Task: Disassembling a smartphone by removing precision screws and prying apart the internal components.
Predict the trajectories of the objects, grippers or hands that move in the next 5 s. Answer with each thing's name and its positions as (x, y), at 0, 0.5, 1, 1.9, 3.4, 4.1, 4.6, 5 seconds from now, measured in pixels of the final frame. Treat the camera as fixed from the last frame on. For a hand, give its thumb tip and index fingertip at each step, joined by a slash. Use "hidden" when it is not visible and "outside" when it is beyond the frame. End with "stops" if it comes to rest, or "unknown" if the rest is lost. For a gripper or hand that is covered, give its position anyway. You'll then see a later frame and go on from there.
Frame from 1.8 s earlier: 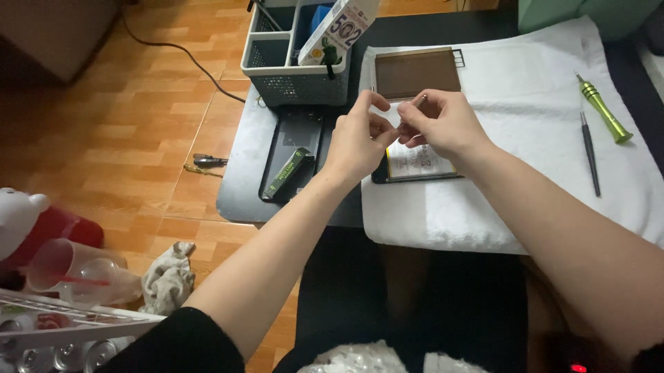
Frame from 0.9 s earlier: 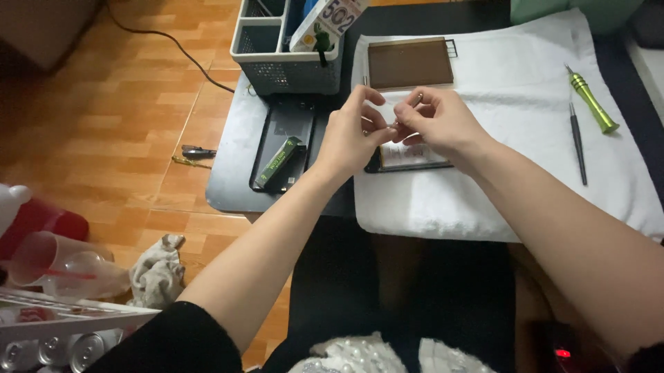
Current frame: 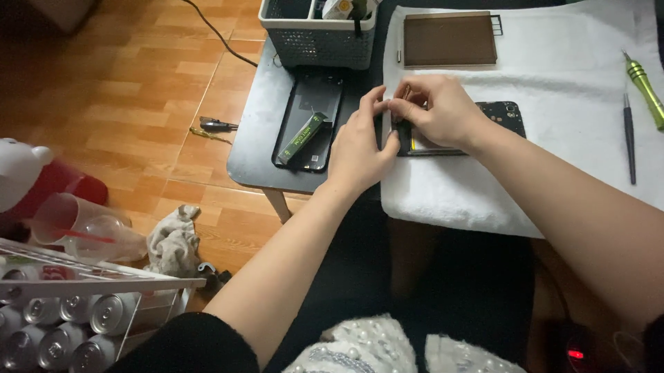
black smartphone: (456, 137) (458, 135) (453, 138) (454, 136) (453, 135) (457, 139) (454, 138) (468, 118)
left hand: (393, 137)/(382, 89) (394, 138)/(381, 89) (395, 135)/(384, 93) (396, 135)/(379, 92) (394, 137)/(379, 95) (394, 134)/(383, 100) (392, 136)/(378, 102) (397, 136)/(379, 87)
right hand: (388, 101)/(391, 107) (384, 110)/(392, 114) (388, 97)/(420, 124) (387, 114)/(408, 114) (386, 112)/(399, 115) (400, 122)/(399, 110) (403, 131)/(393, 109) (398, 126)/(397, 110)

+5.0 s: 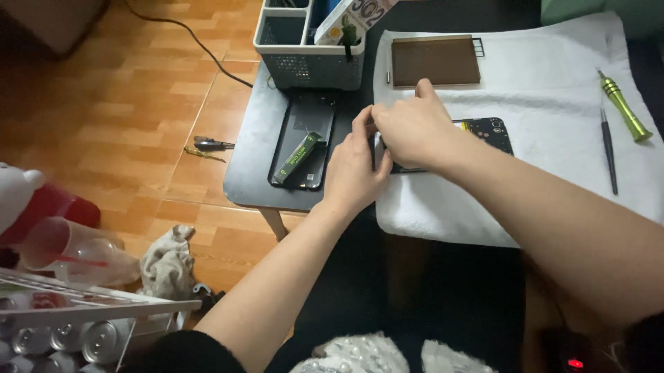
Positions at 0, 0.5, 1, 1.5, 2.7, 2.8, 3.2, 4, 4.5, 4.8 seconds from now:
black smartphone: (456, 137) (448, 144) (461, 149) (458, 149) (457, 141) (459, 140) (464, 139) (464, 145) (456, 150) (456, 150)
small silver screwdriver: hidden (477, 91) (458, 94) (455, 108) hidden hidden (542, 94) stops
SIM card tray: (478, 47) (478, 47) (478, 47) (478, 47) (478, 47) (478, 47) (503, 62) (522, 74) (502, 58) (502, 58)
green rectangular lighter: (298, 159) (298, 159) (298, 159) (298, 159) (298, 159) (298, 159) (298, 159) (298, 159) (310, 147) (317, 139)
left hand: (389, 154)/(371, 108) (412, 126)/(420, 102) (450, 124)/(447, 94) (453, 122)/(441, 86) (461, 129)/(437, 115) (464, 128)/(440, 117) (474, 134)/(448, 116) (469, 134)/(440, 119) (332, 131)/(295, 107) (321, 151)/(305, 148)
right hand: (390, 144)/(388, 129) (490, 73)/(489, 111) (457, 100)/(467, 103) (461, 117)/(463, 114) (495, 59)/(480, 51) (497, 61)/(483, 58) (498, 74)/(504, 48) (534, 66)/(525, 68) (524, 60)/(524, 42) (411, 113)/(398, 111)

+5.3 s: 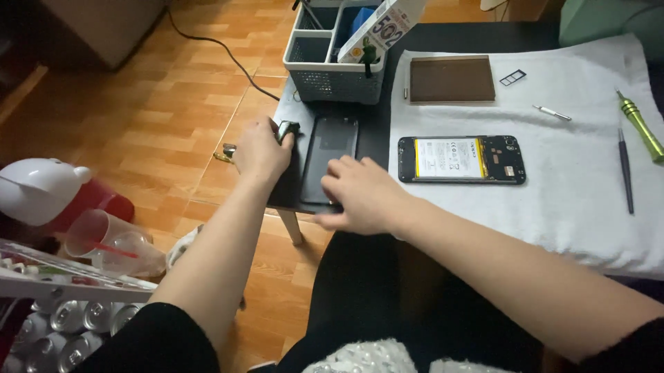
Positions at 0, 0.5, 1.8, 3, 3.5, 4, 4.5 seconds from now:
black smartphone: (461, 160) (461, 160) (467, 163) (472, 138) (476, 113) (476, 110) (474, 120)
black phone back cover: (329, 157) (353, 125) (466, 155) (471, 136) (474, 114) stops
green rectangular lighter: (285, 130) hidden (281, 143) stops
left hand: (290, 136)/(274, 132) (310, 102)/(292, 103) (493, 187)/(477, 128) (408, 110)/(386, 99) (425, 87)/(416, 103) (419, 91)/(406, 145) (429, 142)/(392, 96)
right hand: (315, 218)/(336, 203) (345, 189)/(343, 191) (546, 144)/(548, 140) (531, 93)/(520, 115) (568, 87)/(529, 113) (566, 87)/(530, 113) (532, 110)/(525, 127)

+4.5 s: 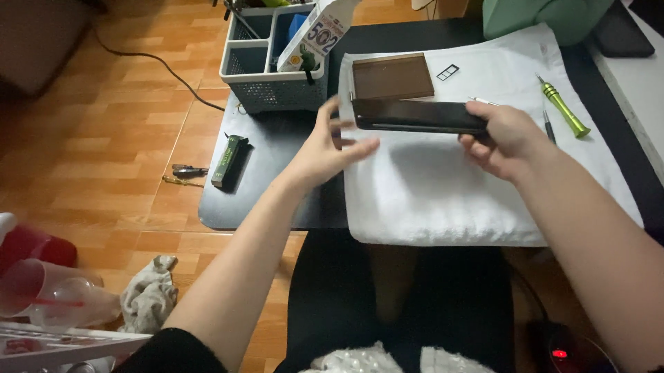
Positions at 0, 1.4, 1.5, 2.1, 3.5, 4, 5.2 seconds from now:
black smartphone: (420, 117) (399, 141) (397, 139) (403, 136) (399, 143) (394, 143) (417, 142)
black phone back cover: (420, 112) hidden hidden hidden (399, 124) (395, 123) hidden
left hand: (379, 145)/(339, 102) (362, 109)/(361, 122) (360, 110)/(358, 121) (382, 119)/(378, 111) (372, 133)/(370, 124) (386, 126)/(391, 117) (409, 128)/(409, 120)
right hand: (470, 103)/(467, 119) (458, 111)/(444, 124) (463, 106)/(450, 121) (460, 98)/(449, 108) (421, 125)/(413, 122) (409, 133)/(393, 121) (428, 135)/(422, 139)

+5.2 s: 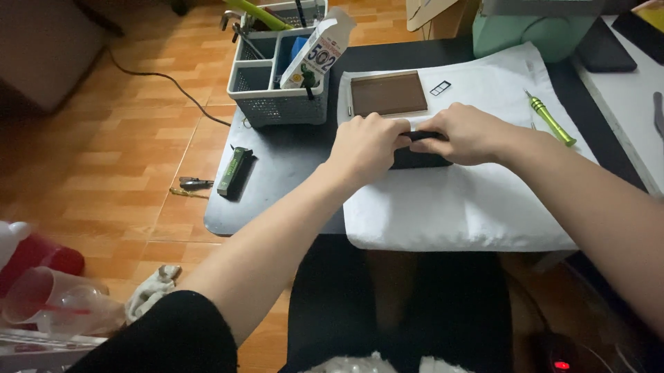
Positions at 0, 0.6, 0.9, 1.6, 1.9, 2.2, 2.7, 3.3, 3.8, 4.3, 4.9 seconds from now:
black smartphone: (411, 151) (404, 147) (408, 143) (414, 131) (411, 134) (408, 137) (408, 135) (410, 135) (405, 130) (411, 134) (396, 148)
left hand: (403, 137)/(403, 130) (364, 137)/(366, 130) (362, 132)/(364, 127) (398, 143)/(400, 130) (385, 130)/(378, 122) (386, 123)/(375, 123) (406, 117)/(401, 122) (360, 118)/(364, 128) (390, 128)/(347, 99) (399, 143)/(401, 130) (372, 141)/(376, 131)
right hand: (421, 144)/(416, 148) (441, 145)/(439, 142) (445, 136)/(447, 134) (448, 100)/(436, 128) (461, 108)/(453, 122) (455, 105)/(452, 111) (446, 102)/(443, 110) (471, 100)/(456, 121) (461, 111)/(461, 118) (417, 99)/(439, 114) (415, 141)/(413, 146)

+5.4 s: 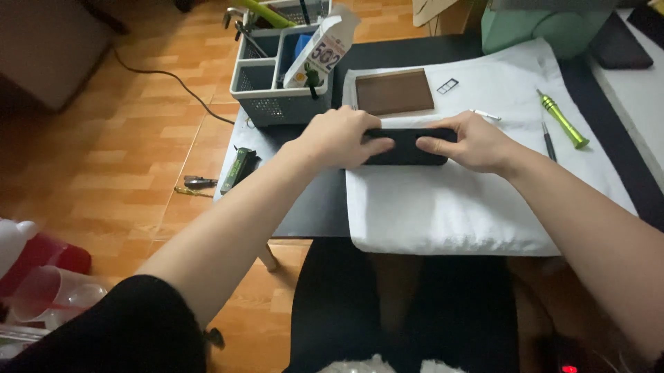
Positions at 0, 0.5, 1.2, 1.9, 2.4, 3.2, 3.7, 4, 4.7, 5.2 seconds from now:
SIM card tray: (447, 86) (447, 86) (447, 86) (459, 83) (442, 102) (441, 107) (443, 111) (442, 110) hidden hidden
left hand: (390, 144)/(379, 137) (405, 130)/(411, 119) (444, 127)/(430, 132) (432, 136)/(430, 126) stops
right hand: (415, 140)/(416, 145) (416, 137)/(441, 151) (450, 86)/(460, 76) (446, 93)/(449, 83) (440, 105)/(442, 117) (445, 108)/(442, 116) (447, 134)/(429, 88) (459, 157)/(437, 119) (451, 163)/(443, 117) (449, 146)/(452, 107)

